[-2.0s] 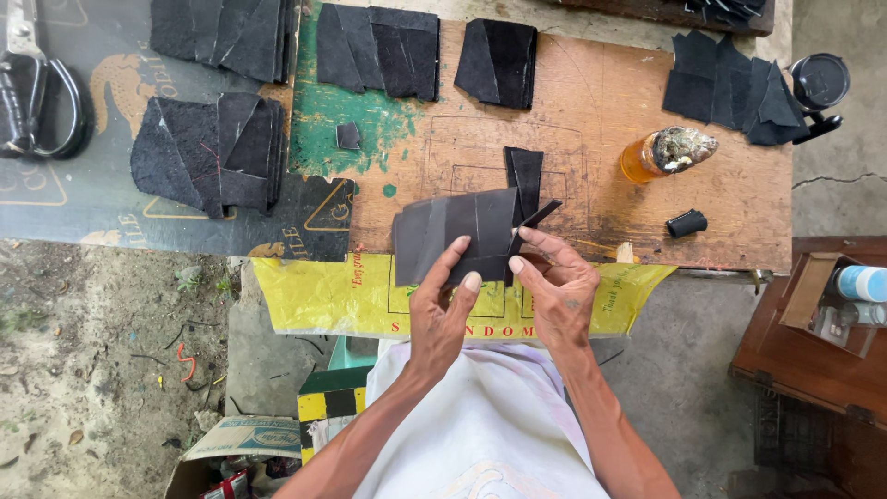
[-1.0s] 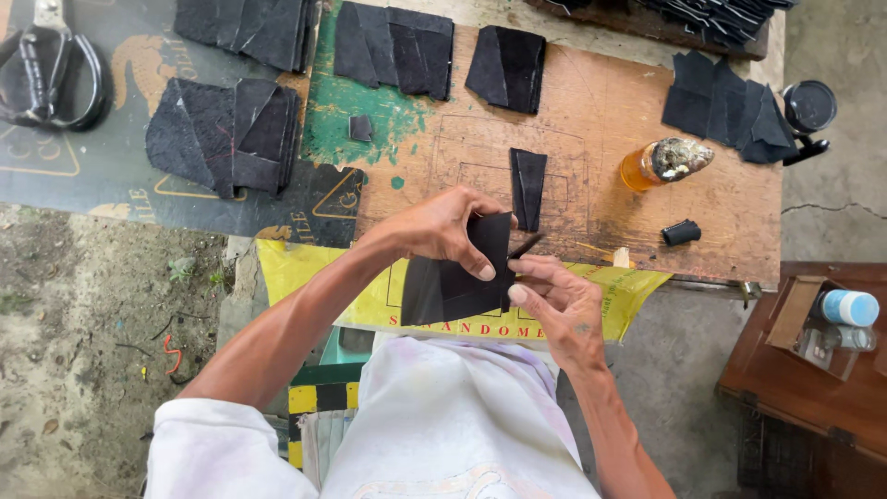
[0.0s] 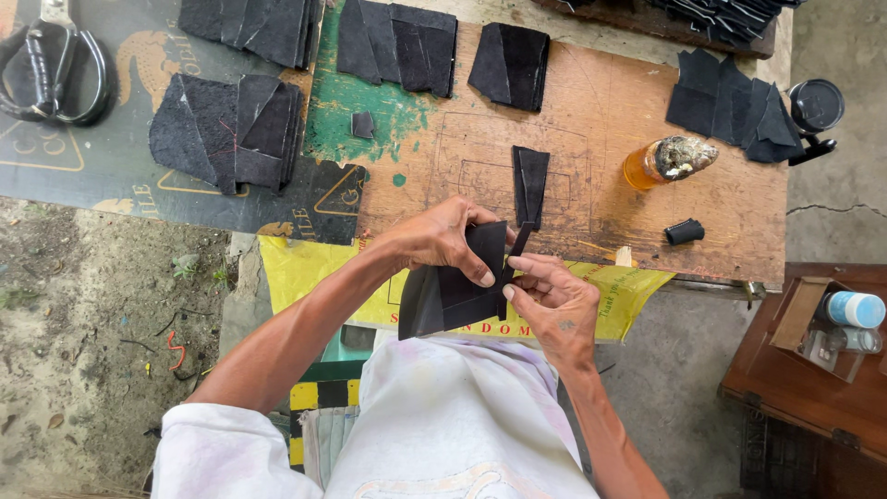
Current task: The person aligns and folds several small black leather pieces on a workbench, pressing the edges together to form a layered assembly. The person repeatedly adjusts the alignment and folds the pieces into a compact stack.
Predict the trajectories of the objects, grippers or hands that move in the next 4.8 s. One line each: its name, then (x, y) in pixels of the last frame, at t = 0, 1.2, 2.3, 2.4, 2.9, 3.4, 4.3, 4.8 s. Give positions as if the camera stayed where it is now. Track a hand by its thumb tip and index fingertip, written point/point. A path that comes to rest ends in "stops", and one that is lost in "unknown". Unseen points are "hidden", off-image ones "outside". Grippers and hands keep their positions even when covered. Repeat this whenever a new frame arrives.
left hand: (486, 284)/(507, 247) (486, 278)/(510, 240) (489, 273)/(510, 232) (489, 274)/(508, 233) (491, 278)/(511, 239) (492, 278)/(510, 237) (491, 267)/(502, 233) (491, 266)/(497, 234)

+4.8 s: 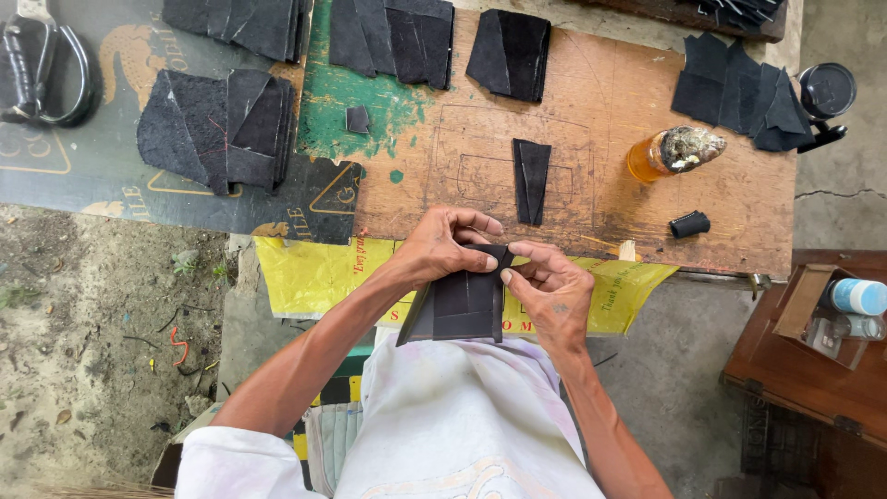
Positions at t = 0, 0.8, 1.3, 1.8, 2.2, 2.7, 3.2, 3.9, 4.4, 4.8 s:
right hand: (506, 274)/(514, 246) (512, 268)/(521, 238) (514, 264)/(519, 245) (518, 269)/(522, 248) (513, 270)/(517, 247) (521, 263)/(522, 240) (519, 259)/(520, 234) (520, 260)/(527, 231) stops

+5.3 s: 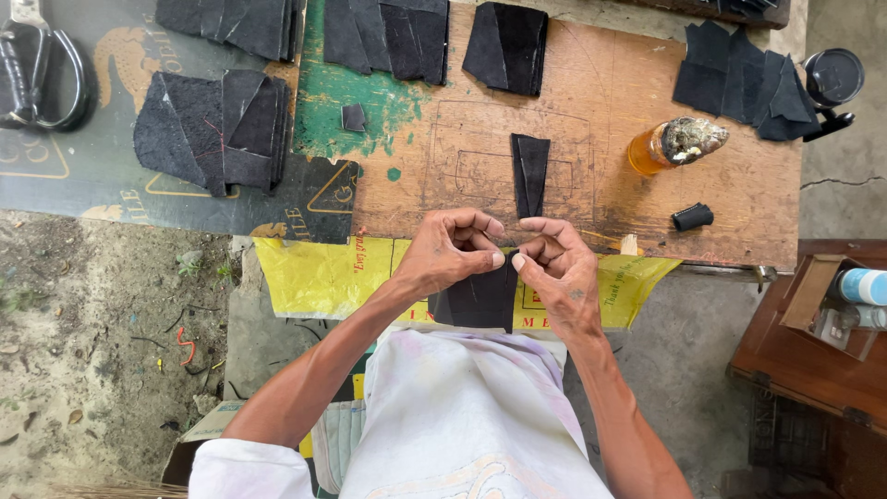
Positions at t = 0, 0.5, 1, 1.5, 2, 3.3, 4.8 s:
black leather patchwork panel with edge strip: (473, 291) (490, 280) (474, 292) (469, 291) stops
right hand: (518, 258)/(526, 226) (524, 252)/(535, 216) (515, 260)/(527, 217) (513, 268)/(525, 220) (518, 259)/(534, 211) (516, 267)/(530, 217) (522, 263)/(512, 243)

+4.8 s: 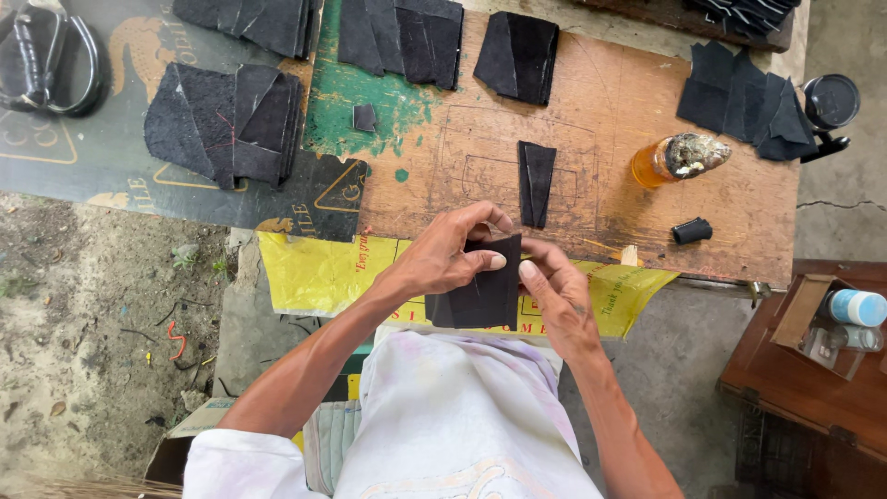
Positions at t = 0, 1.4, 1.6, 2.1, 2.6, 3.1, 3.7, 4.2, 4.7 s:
black leather patchwork panel with edge strip: (475, 287) (483, 292) (480, 280) (479, 288) (480, 274) (476, 281) (471, 269) stops
left hand: (502, 263)/(503, 230) (481, 251)/(490, 242) (500, 242)/(490, 227) (503, 248)/(492, 237) (508, 234)/(496, 208) (503, 242)/(489, 219) (505, 231)/(494, 195) (510, 249)/(505, 204) (506, 254)/(506, 197)
right hand: (527, 267)/(518, 247) (514, 251)/(514, 261) (535, 260)/(521, 242) (513, 265)/(518, 274) (525, 263)/(520, 240) (508, 264)/(511, 270) (517, 266)/(511, 261) (511, 267)/(511, 273) (521, 260)/(515, 264)

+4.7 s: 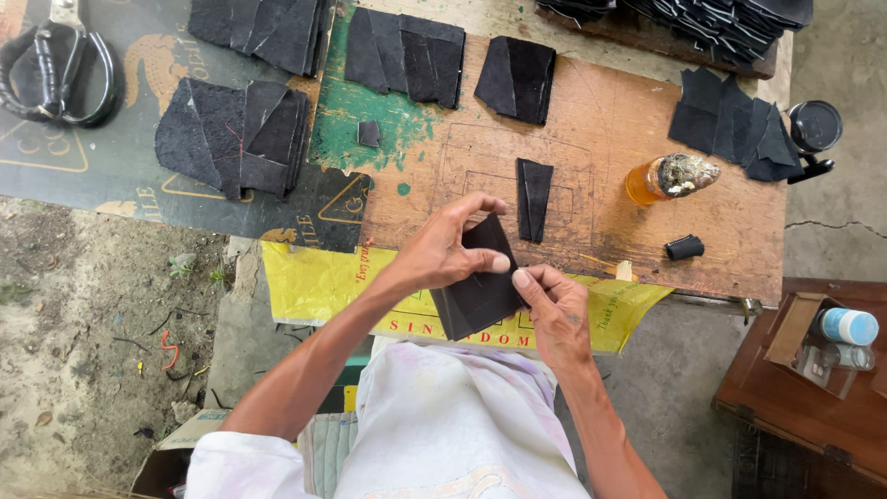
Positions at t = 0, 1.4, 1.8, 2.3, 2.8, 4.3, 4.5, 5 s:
black leather patchwork panel with edge strip: (475, 281) (485, 288) (500, 280) (496, 266) (498, 252) (538, 246) (545, 246) (568, 241)
left hand: (505, 267)/(505, 212) (504, 264)/(495, 228) (515, 257)/(501, 227) (510, 250)/(499, 217) (503, 223)/(505, 209) (482, 234)/(492, 228) (482, 215)/(493, 229) (520, 237)/(509, 240)
right hand: (519, 273)/(513, 277) (515, 281)/(506, 282) (530, 271)/(526, 281) (536, 270)/(532, 263) (543, 240)/(536, 232) (580, 251)/(589, 214) (586, 249)/(596, 213) (659, 253)/(626, 215)

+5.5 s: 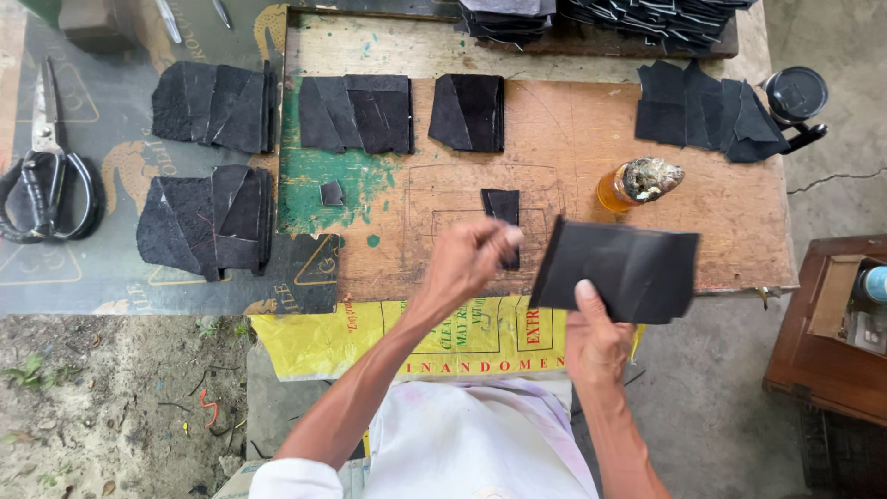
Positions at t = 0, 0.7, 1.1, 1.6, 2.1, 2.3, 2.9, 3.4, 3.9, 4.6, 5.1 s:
black leather patchwork panel with edge strip: (615, 270) (616, 259) (624, 255) (598, 229) (566, 256) (546, 274) (536, 289) (534, 295) (534, 302) (543, 294) (542, 293)
small triangular black leather piece: (504, 211) (514, 215) (513, 215) (473, 242) (440, 261) (456, 275) (444, 287) (445, 287) (468, 286) (464, 283) (476, 285)
left hand: (517, 241)/(513, 241) (513, 234)/(514, 188) (522, 227)/(517, 205) (484, 249)/(483, 236) (436, 279)/(430, 267) (451, 300)/(449, 270) (433, 311)/(416, 274) (440, 296)/(414, 260) (461, 322)/(461, 273) (459, 319)/(457, 263) (463, 327)/(466, 267)
right hand: (579, 290)/(609, 259) (586, 276)/(623, 248) (592, 274)/(627, 246) (581, 247)/(595, 221) (544, 278)/(549, 255) (523, 297)/(530, 270) (517, 312)/(521, 286) (514, 320)/(514, 296) (511, 327)/(513, 303) (518, 319)/(520, 293) (515, 318)/(517, 291)

